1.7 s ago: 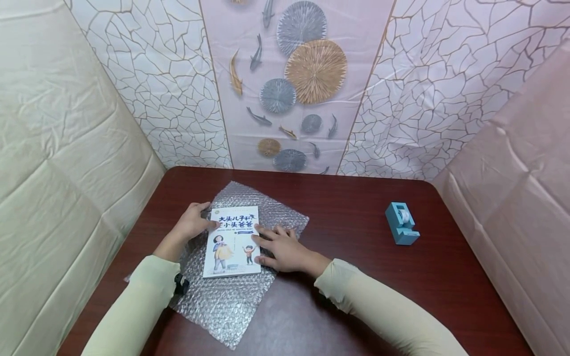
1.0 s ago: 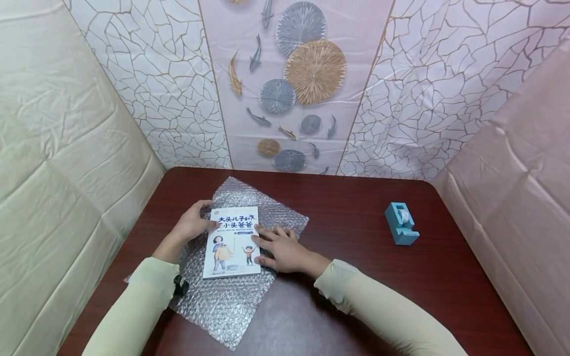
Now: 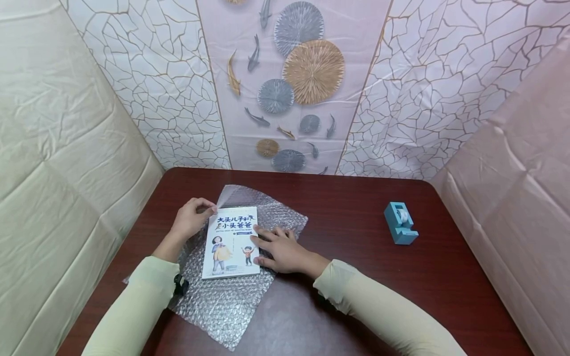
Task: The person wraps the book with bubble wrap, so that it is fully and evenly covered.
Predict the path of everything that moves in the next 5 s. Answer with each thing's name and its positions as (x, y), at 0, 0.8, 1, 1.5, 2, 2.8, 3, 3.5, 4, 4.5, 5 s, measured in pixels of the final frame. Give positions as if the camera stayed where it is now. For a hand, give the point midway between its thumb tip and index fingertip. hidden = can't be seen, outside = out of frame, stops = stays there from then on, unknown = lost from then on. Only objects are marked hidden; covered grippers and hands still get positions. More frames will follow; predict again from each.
left hand: (221, 208) (226, 202) (227, 203) (230, 210) (232, 218) (234, 225) (234, 226) (234, 227) (237, 232) (242, 227) (243, 227)

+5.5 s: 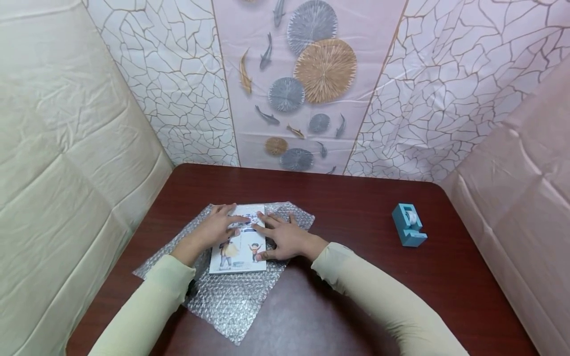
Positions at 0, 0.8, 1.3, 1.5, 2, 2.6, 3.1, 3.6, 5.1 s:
clear bubble wrap sheet: (229, 279) (230, 278) (230, 277) (230, 276) (230, 275) (229, 275) (229, 273) (230, 272) (234, 262)
left hand: (250, 224) (249, 231) (250, 261) (249, 289) (245, 323) (245, 324) (243, 320) (244, 312) (249, 242)

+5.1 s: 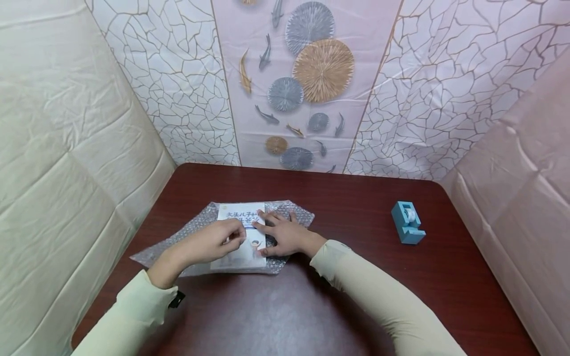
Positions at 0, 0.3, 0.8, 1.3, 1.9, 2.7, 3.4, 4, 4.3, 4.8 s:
clear bubble wrap sheet: (234, 258) (235, 255) (235, 252) (234, 250) (235, 249) (235, 248) (235, 248) stops
left hand: (249, 239) (250, 233) (246, 230) (244, 229) (244, 231) (244, 228) (245, 225) (243, 234) (229, 235) (220, 235)

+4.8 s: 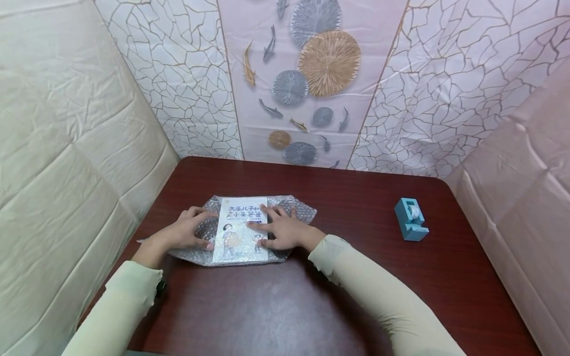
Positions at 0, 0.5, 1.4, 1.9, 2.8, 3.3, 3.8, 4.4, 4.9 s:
clear bubble wrap sheet: (236, 238) (236, 238) (236, 237) (239, 235) (245, 235) (246, 235) stops
left hand: (222, 230) (217, 229) (208, 234) (218, 230) (242, 220) (242, 226) (250, 233) (253, 228) (256, 233)

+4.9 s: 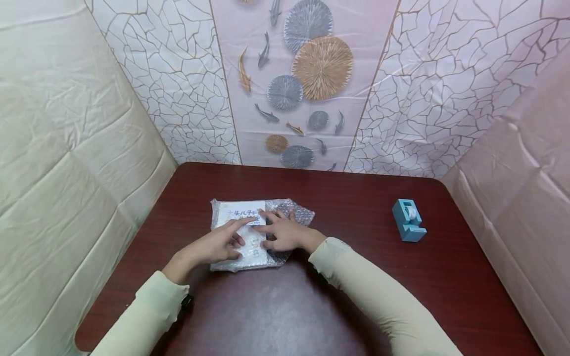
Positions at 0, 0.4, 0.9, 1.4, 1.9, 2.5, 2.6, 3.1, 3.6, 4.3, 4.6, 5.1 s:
right hand: (261, 233) (261, 233) (260, 237) (261, 237) (268, 227) (271, 226) (273, 220) (297, 204) (301, 207) (278, 196) (268, 199) (263, 202)

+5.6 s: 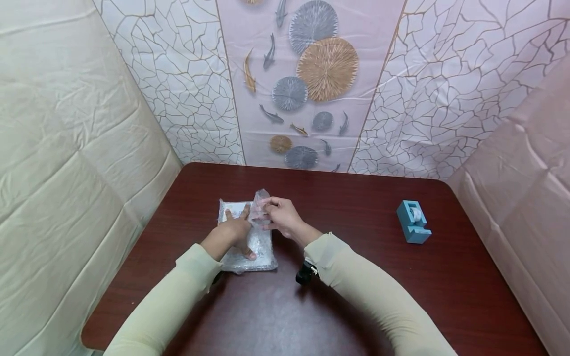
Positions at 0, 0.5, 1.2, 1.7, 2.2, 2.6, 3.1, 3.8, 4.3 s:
left hand: (259, 242) (258, 233) (264, 229) (257, 235) stops
right hand: (266, 206) (264, 208) (265, 217) (261, 221) (256, 227) (255, 229) (254, 230) (253, 231) (254, 225)

